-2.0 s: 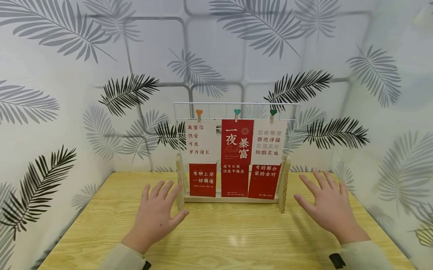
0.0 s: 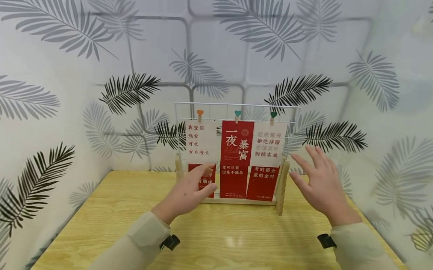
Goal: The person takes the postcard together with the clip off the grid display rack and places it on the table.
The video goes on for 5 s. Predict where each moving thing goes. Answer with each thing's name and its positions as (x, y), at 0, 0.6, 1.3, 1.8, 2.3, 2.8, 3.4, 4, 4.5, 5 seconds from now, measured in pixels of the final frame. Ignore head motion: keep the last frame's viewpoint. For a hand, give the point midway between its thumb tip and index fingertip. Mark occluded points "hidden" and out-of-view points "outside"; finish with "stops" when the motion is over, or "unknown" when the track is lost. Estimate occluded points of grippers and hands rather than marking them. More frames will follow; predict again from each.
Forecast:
left hand: (218, 171) (229, 170) (241, 167) (247, 164) (249, 162) (250, 157) (252, 153) stops
right hand: (287, 162) (286, 150) (277, 135) (273, 125) (273, 119) stops

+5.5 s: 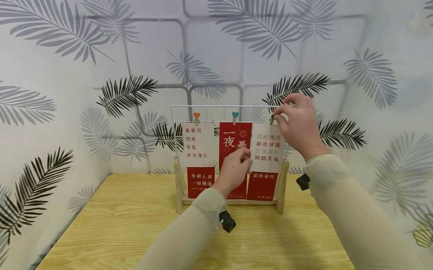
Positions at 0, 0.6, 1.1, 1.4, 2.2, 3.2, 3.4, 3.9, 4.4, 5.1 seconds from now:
white postcard with red and grey text: (267, 148) (268, 151) (268, 158) (266, 163) (270, 179) (267, 198) (267, 202) (265, 212) (261, 219) (263, 223)
dark green heart clip: (273, 119) (279, 120) (287, 127) (293, 132) (300, 150) (301, 177) (300, 186) (300, 197) (298, 207) (297, 210)
left hand: (251, 154) (252, 158) (252, 165) (251, 170) (254, 185) (252, 203) (252, 206) (250, 215) (247, 220) (249, 224)
right hand: (272, 116) (280, 117) (288, 124) (293, 130) (299, 147) (299, 173) (298, 179) (297, 190) (295, 199) (295, 201)

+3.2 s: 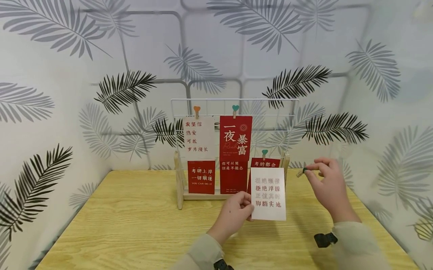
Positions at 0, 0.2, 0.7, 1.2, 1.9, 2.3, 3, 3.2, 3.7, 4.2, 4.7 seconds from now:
white postcard with red and grey text: (268, 194) (268, 197) (265, 207) (261, 214) (263, 218) (264, 222) (266, 222) stops
dark green heart clip: (302, 172) (300, 180) (301, 192) (299, 202) (298, 204) (296, 206) stops
left hand: (253, 198) (252, 201) (251, 211) (247, 216) (250, 219) (250, 219) (252, 216) (252, 217) (254, 216) (254, 215) (253, 210)
right hand: (300, 168) (299, 174) (298, 185) (295, 194) (295, 196) (294, 198) (295, 199) (294, 199) (295, 197) (296, 188) (293, 180)

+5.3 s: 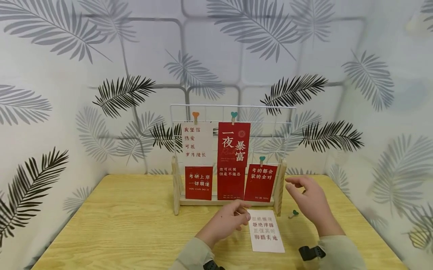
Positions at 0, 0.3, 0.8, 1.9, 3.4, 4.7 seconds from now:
left hand: (250, 204) (246, 200) (237, 186) (221, 160) (221, 145) (220, 143)
right hand: (282, 178) (276, 175) (266, 164) (255, 136) (235, 118) (233, 116)

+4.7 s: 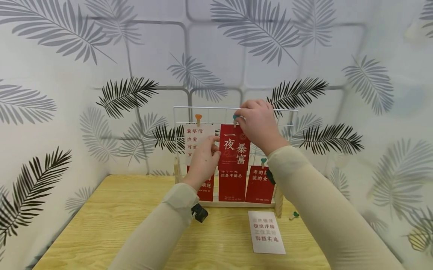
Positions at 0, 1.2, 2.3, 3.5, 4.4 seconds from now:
red postcard with large white characters: (235, 148) (235, 146) (233, 158) (233, 184) (230, 205)
teal heart clip: (235, 119) (236, 122) (253, 134) (275, 165) (288, 187)
left hand: (222, 144) (222, 143) (220, 155) (220, 179) (218, 197)
right hand: (235, 118) (238, 119) (255, 131) (275, 161) (286, 183)

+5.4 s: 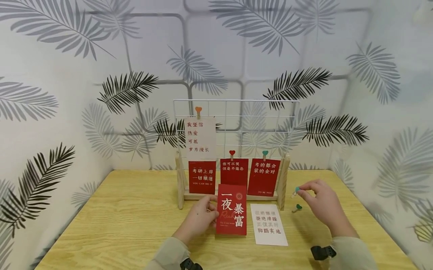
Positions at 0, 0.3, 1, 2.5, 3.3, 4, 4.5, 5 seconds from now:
red postcard with large white characters: (231, 209) (231, 212) (233, 219) (236, 222) stops
teal heart clip: (296, 192) (296, 198) (298, 211) (302, 214) (302, 215) (302, 215) (302, 215) hidden
left hand: (221, 200) (221, 202) (221, 210) (224, 211) (223, 208) (222, 202) (223, 199) (217, 193)
right hand: (292, 185) (291, 192) (295, 203) (299, 205) (296, 199) (288, 192) (280, 189) (267, 180)

